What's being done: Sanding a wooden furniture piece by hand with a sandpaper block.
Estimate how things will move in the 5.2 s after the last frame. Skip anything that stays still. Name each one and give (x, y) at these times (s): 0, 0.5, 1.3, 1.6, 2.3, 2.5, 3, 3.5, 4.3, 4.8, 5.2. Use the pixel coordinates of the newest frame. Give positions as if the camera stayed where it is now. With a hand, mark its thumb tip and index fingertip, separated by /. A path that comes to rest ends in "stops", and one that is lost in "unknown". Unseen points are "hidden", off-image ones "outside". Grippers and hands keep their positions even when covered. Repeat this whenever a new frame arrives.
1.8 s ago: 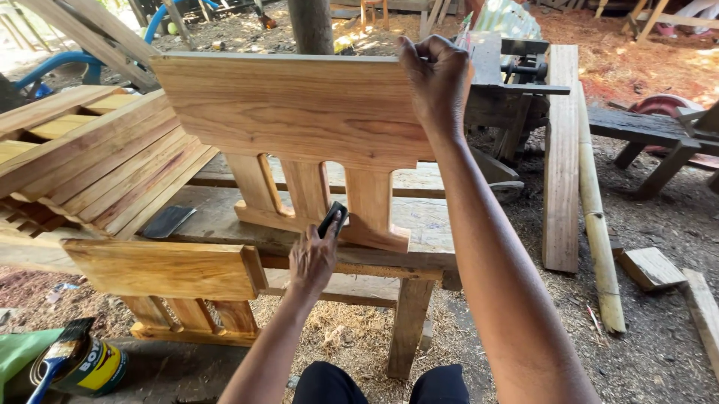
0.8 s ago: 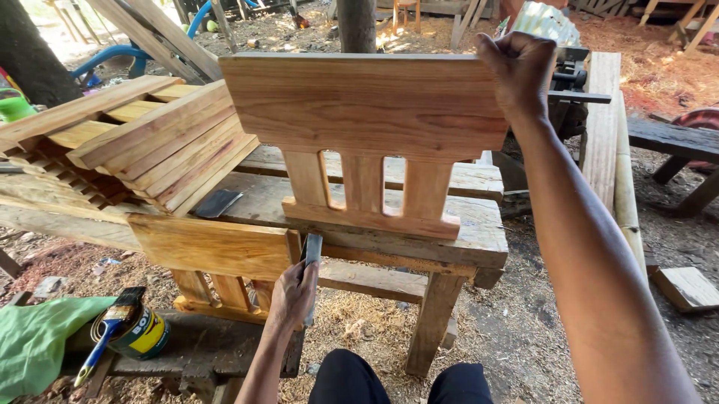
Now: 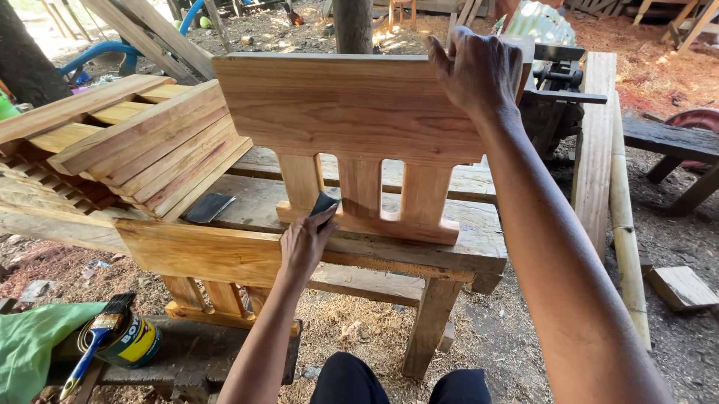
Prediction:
dark folded sandpaper: (324, 210) (326, 203) (331, 204) (328, 224) (328, 205) stops
left hand: (338, 227)/(332, 210) (332, 214)/(329, 203) (331, 199)/(340, 198) (335, 211)/(338, 203) (335, 206)/(340, 206) (332, 204)/(337, 209) (321, 208)/(322, 212) (324, 215)/(320, 221) (326, 213)/(322, 220) (334, 221)/(333, 221) (329, 217)/(327, 227)

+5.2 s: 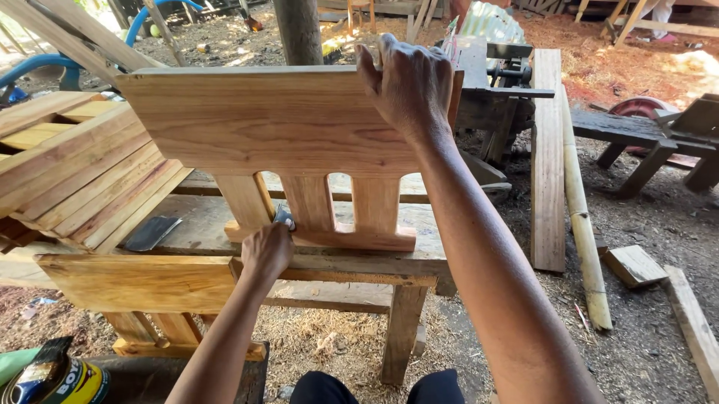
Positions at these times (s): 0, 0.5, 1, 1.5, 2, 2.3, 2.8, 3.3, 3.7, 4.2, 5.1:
dark folded sandpaper: (282, 219) (284, 216) (281, 218) (279, 210) (285, 219) (284, 214) (285, 216) (278, 207) (264, 178) (264, 175) (281, 213)
left hand: (283, 235)/(282, 246) (278, 238)/(283, 233) (278, 240)/(280, 241) (274, 236)/(278, 243) (278, 252)/(277, 254) (277, 245)/(277, 248) (275, 244)/(274, 244) (271, 236)/(272, 225) (267, 205)/(260, 203) (266, 198)/(267, 198) (274, 242)/(274, 240)

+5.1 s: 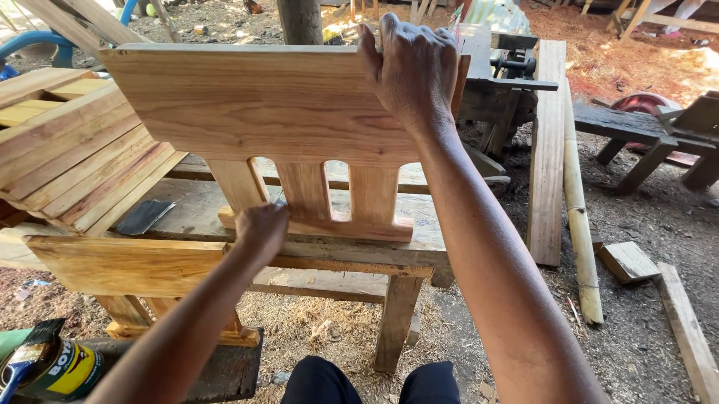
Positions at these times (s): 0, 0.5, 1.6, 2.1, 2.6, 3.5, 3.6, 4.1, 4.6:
dark folded sandpaper: (277, 201) (277, 204) (273, 229) (262, 197) (264, 196) (275, 231) (265, 208) (277, 238) (278, 233)
unvarnished slotted wooden panel: (297, 131) (298, 130) (283, 130) (284, 134) (282, 135) stops
left hand: (270, 230)/(270, 228) (273, 232)/(269, 230) (284, 218)/(287, 228) (264, 179)/(275, 184) (267, 180)/(276, 184) (276, 215)/(282, 219) (266, 190)/(276, 196) (285, 230)/(290, 230) (283, 246)/(270, 227)
right hand: (362, 26)/(386, 47) (362, 26)/(388, 47) (363, 25)/(383, 47) (368, 31)/(387, 59) (365, 27)/(383, 55) (359, 30)/(381, 57) stops

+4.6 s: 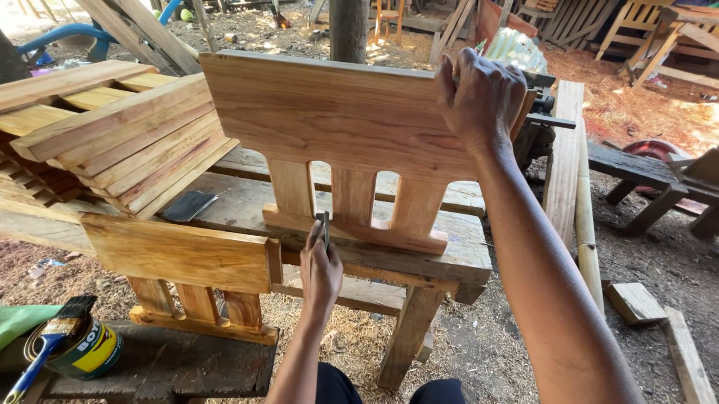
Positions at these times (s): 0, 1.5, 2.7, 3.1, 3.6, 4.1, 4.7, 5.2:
dark folded sandpaper: (326, 231) (331, 205) (336, 197) (338, 206) (340, 205) (338, 213) (336, 211) (331, 230)
left hand: (329, 245)/(320, 225) (341, 221)/(319, 184) (344, 222)/(324, 182) (349, 227)/(324, 196) (352, 225)/(326, 198) (352, 223)/(324, 200) (338, 232)/(320, 199) (333, 238)/(326, 209)

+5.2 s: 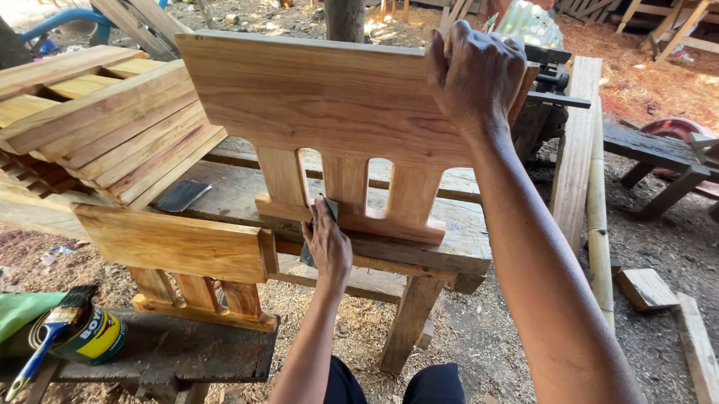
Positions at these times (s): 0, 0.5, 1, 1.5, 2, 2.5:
dark folded sandpaper: (324, 220) (320, 212) (317, 210) (326, 215) (304, 234) (283, 228)
left hand: (326, 228)/(318, 199) (324, 219)/(319, 191) (326, 221)/(312, 186) (335, 228)/(322, 201) (308, 243)/(304, 219) (297, 233)/(315, 210)

